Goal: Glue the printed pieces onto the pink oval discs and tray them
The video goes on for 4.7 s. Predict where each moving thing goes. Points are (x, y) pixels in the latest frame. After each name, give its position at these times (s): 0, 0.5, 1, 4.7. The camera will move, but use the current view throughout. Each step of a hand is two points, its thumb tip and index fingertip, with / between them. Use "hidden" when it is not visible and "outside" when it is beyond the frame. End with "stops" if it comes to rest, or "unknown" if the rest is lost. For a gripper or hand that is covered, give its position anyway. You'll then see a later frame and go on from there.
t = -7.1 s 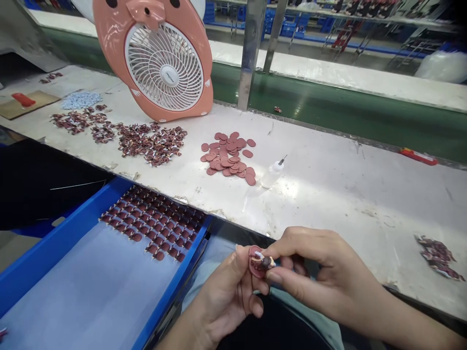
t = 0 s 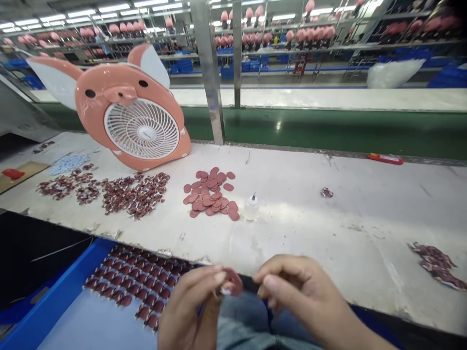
pink oval disc with printed piece attached: (231, 283) (195, 240) hidden (209, 254)
small dark red printed piece: hidden (228, 133) (248, 139) (253, 187)
left hand: (214, 283)/(221, 276) (191, 241)/(190, 230) unknown
right hand: (265, 270)/(259, 283) (247, 143)/(249, 140) (248, 144)/(250, 142) unknown

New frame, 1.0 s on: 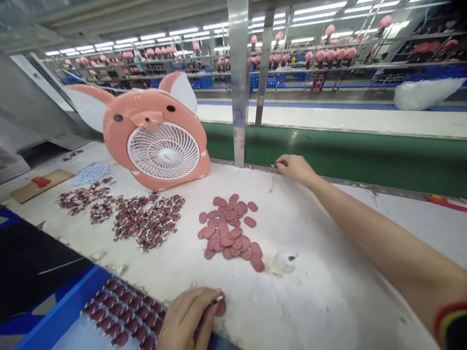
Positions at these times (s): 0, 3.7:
small dark red printed piece: (275, 165) (290, 236)

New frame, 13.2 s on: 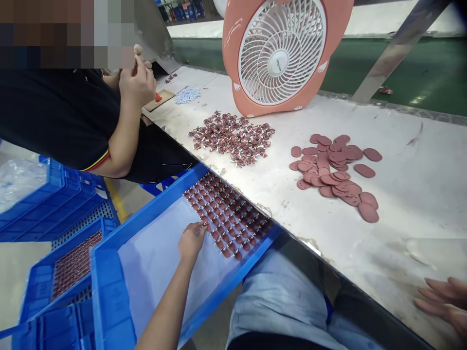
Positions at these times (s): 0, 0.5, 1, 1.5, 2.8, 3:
clear plastic glue bottle: hidden hidden (448, 247) (448, 247) (448, 247) outside
small dark red printed piece: (385, 91) (385, 91) (385, 91) (458, 99) outside outside
left hand: (206, 227)/(203, 223) (207, 226)/(204, 222) (243, 209)/(240, 198) (300, 182)/(295, 174) (401, 163)/(386, 163) (452, 161)/(418, 174)

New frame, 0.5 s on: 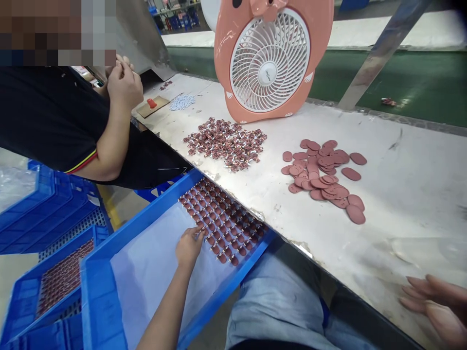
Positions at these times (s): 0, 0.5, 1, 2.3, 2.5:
clear plastic glue bottle: hidden (431, 246) (431, 246) (431, 246) outside
small dark red printed piece: (388, 101) (388, 101) (437, 105) outside outside
left hand: (204, 231)/(201, 227) (238, 213)/(235, 202) (293, 185)/(288, 178) (385, 167)/(372, 166) (427, 165)/(400, 178)

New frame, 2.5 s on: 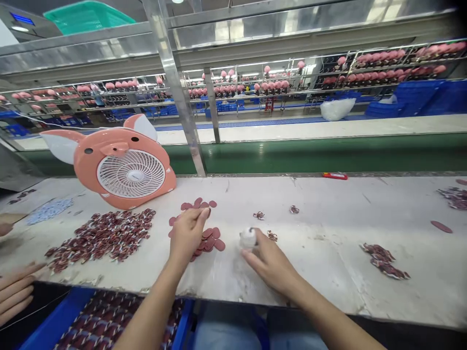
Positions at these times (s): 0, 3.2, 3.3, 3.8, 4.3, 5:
clear plastic glue bottle: (248, 241) hidden hidden hidden hidden (281, 326)
pink oval disc: (205, 211) (223, 332) stops
left hand: (210, 213)/(213, 219) (214, 338)/(228, 318) stops

